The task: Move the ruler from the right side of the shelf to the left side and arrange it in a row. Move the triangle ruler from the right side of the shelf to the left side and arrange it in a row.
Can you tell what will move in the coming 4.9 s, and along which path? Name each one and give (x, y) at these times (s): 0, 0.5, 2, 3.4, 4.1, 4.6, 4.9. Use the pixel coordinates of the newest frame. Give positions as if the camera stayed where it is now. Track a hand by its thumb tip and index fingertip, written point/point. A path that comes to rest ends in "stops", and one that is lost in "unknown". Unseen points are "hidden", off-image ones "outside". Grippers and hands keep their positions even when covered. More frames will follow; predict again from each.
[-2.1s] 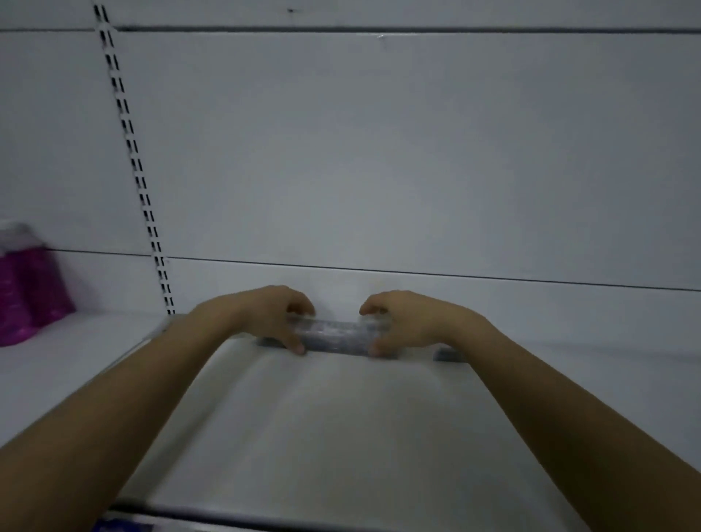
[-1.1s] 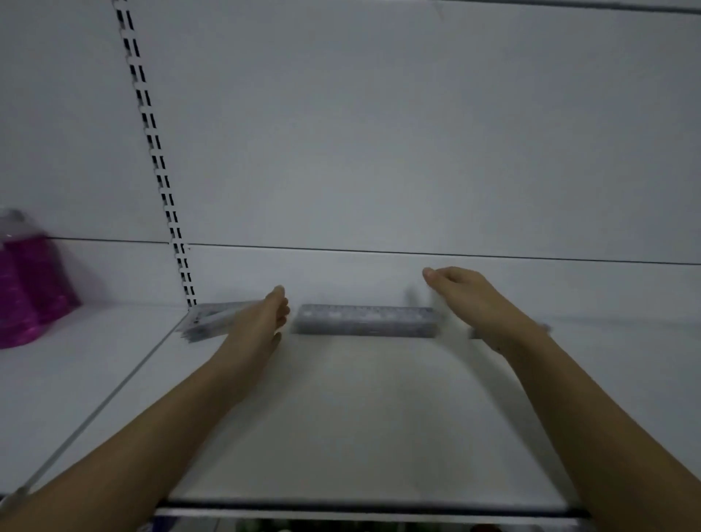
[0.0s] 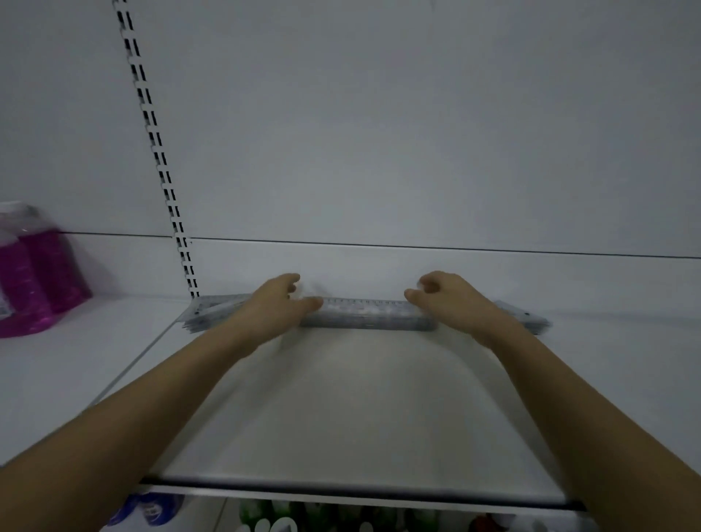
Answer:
stack of clear triangle rulers: (219, 310) (219, 310) (219, 310) (235, 311) (233, 309) (233, 310) (228, 311)
left hand: (322, 297)/(303, 277) (315, 326)/(319, 309) (307, 276)/(311, 300) (230, 318)/(240, 287) (220, 325)/(233, 302) (213, 326)/(210, 285) (199, 272)/(200, 298)
right hand: (406, 290)/(414, 286) (414, 328)/(408, 312) (414, 284)/(416, 302) (259, 322)/(257, 300) (264, 309)/(252, 302) (274, 312)/(261, 294) (279, 309)/(265, 299)

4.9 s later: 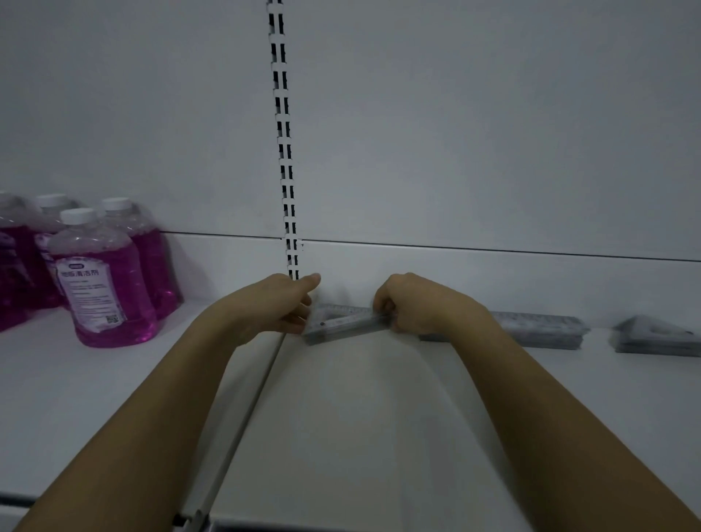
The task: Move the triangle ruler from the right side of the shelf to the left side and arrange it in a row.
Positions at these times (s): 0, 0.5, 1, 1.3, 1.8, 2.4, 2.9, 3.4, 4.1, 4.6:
left hand: (319, 278)/(312, 306) (333, 338)/(318, 309) (326, 340)/(309, 297) (324, 347)/(310, 318) (321, 345)/(301, 328) (344, 340)/(335, 305) (337, 331)/(332, 301) (333, 333)/(330, 294) (340, 341)/(336, 293) (324, 265)/(313, 297)
right hand: (399, 321)/(377, 309) (390, 318)/(373, 309) (380, 322)/(366, 303) (375, 327)/(362, 302) (370, 321)/(356, 304) (372, 318)/(357, 306) (370, 318)/(360, 304) (372, 319)/(360, 304) (382, 324)/(360, 305) (389, 294)/(402, 308)

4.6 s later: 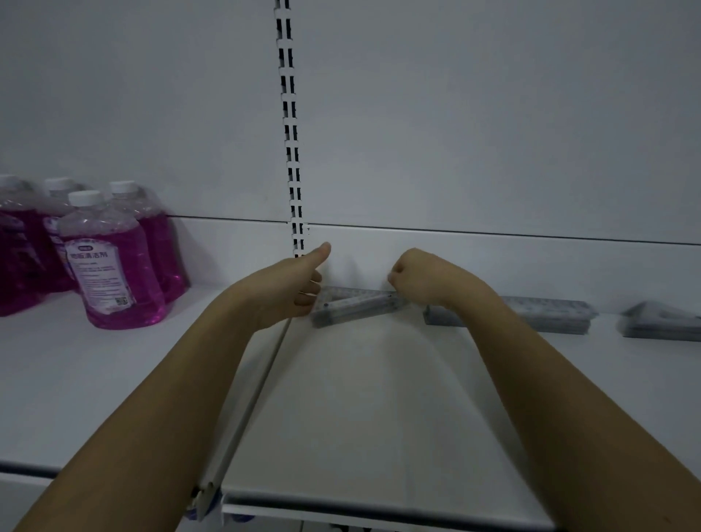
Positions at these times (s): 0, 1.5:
left hand: (330, 248)/(319, 281) (344, 265)/(325, 281)
right hand: (395, 277)/(408, 291) (384, 288)/(391, 294)

